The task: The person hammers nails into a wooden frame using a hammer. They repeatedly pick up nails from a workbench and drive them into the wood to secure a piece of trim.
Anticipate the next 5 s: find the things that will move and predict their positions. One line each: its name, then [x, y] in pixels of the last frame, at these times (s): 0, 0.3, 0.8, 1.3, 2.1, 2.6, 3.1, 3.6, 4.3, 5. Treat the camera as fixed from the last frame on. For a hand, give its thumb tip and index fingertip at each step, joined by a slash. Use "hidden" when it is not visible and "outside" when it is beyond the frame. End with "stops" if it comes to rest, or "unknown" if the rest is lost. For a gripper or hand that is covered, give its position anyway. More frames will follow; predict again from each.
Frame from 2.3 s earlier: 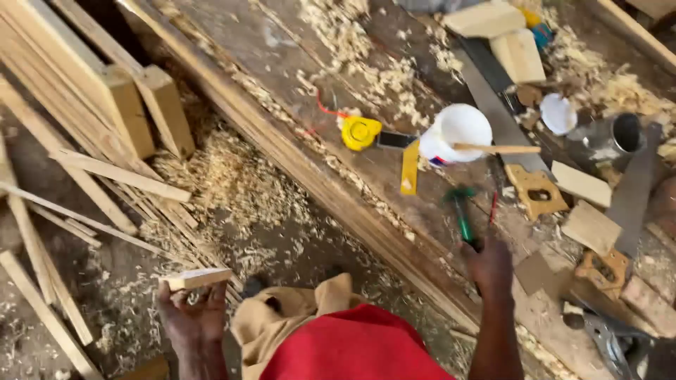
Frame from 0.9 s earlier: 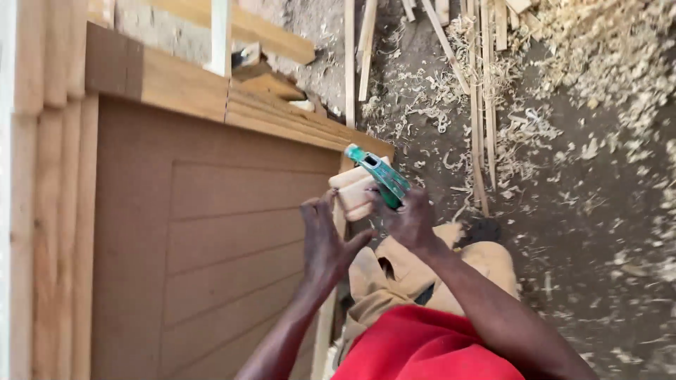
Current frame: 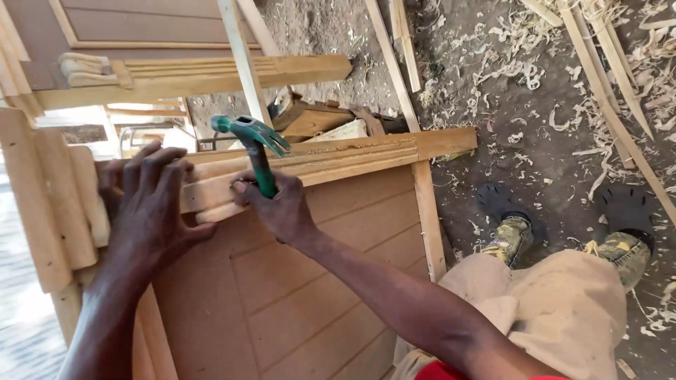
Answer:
green claw hammer: [259, 160] [246, 158] [229, 157] [255, 151] [296, 167] [310, 167] [267, 197] [274, 190] [262, 193] [264, 196]
carved wooden trim block: [211, 190] [202, 184] [193, 174] [205, 174] [203, 171] [204, 171] [204, 178] [207, 176] [202, 178] [206, 182]
left hand: [209, 230]/[189, 167] [197, 222]/[178, 159] [192, 228]/[174, 139] [182, 210]/[172, 148] [203, 197]/[174, 145] [189, 192]/[178, 150] [194, 212]/[176, 156] [194, 210]/[181, 157] [196, 215]/[177, 153] [193, 214]/[177, 152]
right hand: [237, 183]/[235, 186] [225, 178]/[221, 178] [212, 170]/[208, 170] [232, 167]/[238, 145] [276, 177]/[279, 172] [303, 176]/[299, 175] [279, 218]/[270, 229] [286, 217]/[271, 225] [277, 216]/[278, 220] [274, 216]/[283, 228]

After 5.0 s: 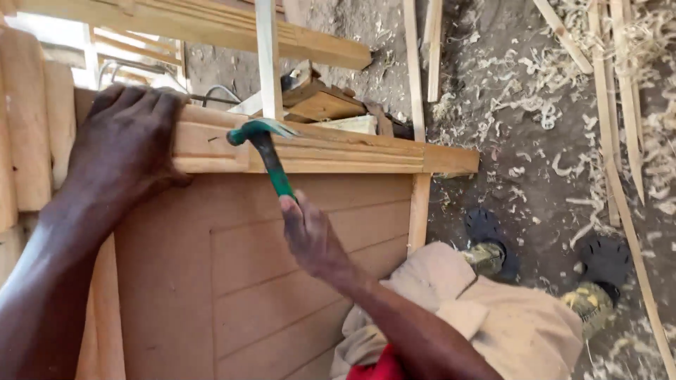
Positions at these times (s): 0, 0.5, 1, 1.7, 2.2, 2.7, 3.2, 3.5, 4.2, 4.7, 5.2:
green claw hammer: [276, 174] [294, 167] [313, 182] [370, 130] [370, 125] [218, 201] [186, 220] [172, 215] [363, 150] [335, 154] [297, 174]
left hand: [183, 177]/[179, 98] [177, 168]/[158, 111] [175, 160]/[167, 114] [174, 166]/[171, 172] [172, 180]/[176, 189] [235, 147]/[211, 164] [232, 157]/[209, 166] [223, 156]/[201, 168] [178, 167]/[150, 76] [185, 173]/[177, 91] [189, 185]/[173, 115]
right hand: [285, 200]/[289, 216] [300, 195]/[302, 206] [323, 199]/[322, 221] [378, 149]/[382, 180] [387, 136]/[402, 165] [254, 208]/[268, 182] [225, 241]/[245, 211] [215, 234]/[241, 207] [377, 173]/[393, 189] [352, 180]/[351, 206] [308, 215]/[311, 228]

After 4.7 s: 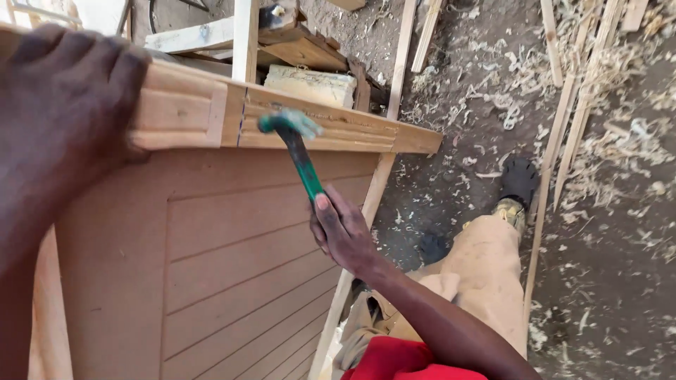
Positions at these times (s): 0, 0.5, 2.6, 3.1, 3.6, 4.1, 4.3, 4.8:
green claw hammer: [304, 169] [264, 170] [334, 230] outside hidden hidden hidden hidden
left hand: [134, 147]/[131, 55] [137, 157]/[123, 79] [141, 241]/[146, 230] unknown
right hand: [317, 199]/[310, 216] [267, 221]/[267, 227] [325, 273]/[318, 291] outside unknown

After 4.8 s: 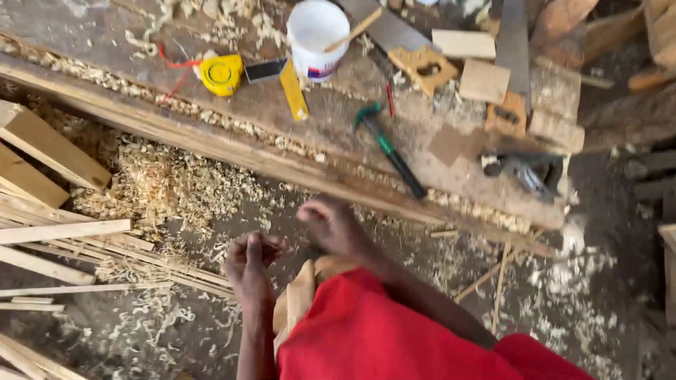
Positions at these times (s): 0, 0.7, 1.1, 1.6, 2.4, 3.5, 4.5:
hand saw with light wooden handle: [393, 37] [393, 37] [393, 37] [393, 37] [393, 37] [372, 27] outside
left hand: [254, 245]/[264, 247] [301, 194]/[306, 188] [346, 140]/[354, 139] stops
right hand: [300, 222]/[300, 227] [470, 116]/[469, 107] [474, 104]/[472, 105] [531, 86]/[532, 87] [495, 68]/[499, 64] [406, 56]/[423, 43] [422, 0]/outside

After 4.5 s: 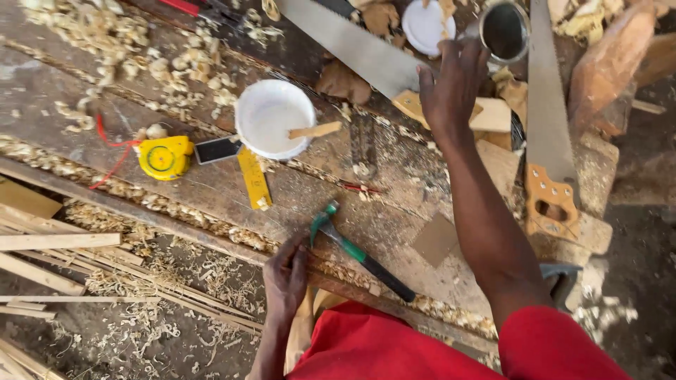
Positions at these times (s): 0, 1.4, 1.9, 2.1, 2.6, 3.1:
green claw hammer: [355, 251] [355, 251] [355, 251] [353, 247] [275, 283] outside
hand saw with light wooden handle: [370, 58] [391, 108] [391, 108] [391, 108] hidden hidden
thin steel nails: hidden hidden [307, 258] [295, 254] outside outside
left hand: [298, 249]/[311, 236] [328, 258]/[333, 243] [304, 266]/[314, 262] [288, 266]/[294, 262] outside outside
right hand: [419, 70]/[435, 58] [336, 243]/[336, 237] [398, 214]/[402, 215] [348, 273]/[360, 251] [266, 305]/[288, 311] outside

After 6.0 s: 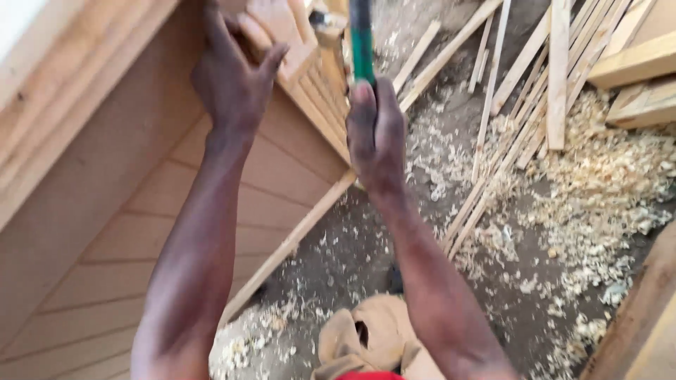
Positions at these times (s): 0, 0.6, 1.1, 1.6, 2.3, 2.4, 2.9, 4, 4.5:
green claw hammer: [362, 53] [352, 55] [371, 61] [389, 52] [428, 57] [332, 56] [374, 50] [311, 44] [337, 48]
right hand: [359, 90]/[350, 97] [357, 90]/[348, 104] [367, 97]/[351, 108] [366, 90]/[353, 90] [367, 89]/[359, 89] [346, 81]/[341, 102] [364, 83]/[344, 89] [315, 75]/[316, 88] [324, 86]/[324, 92]

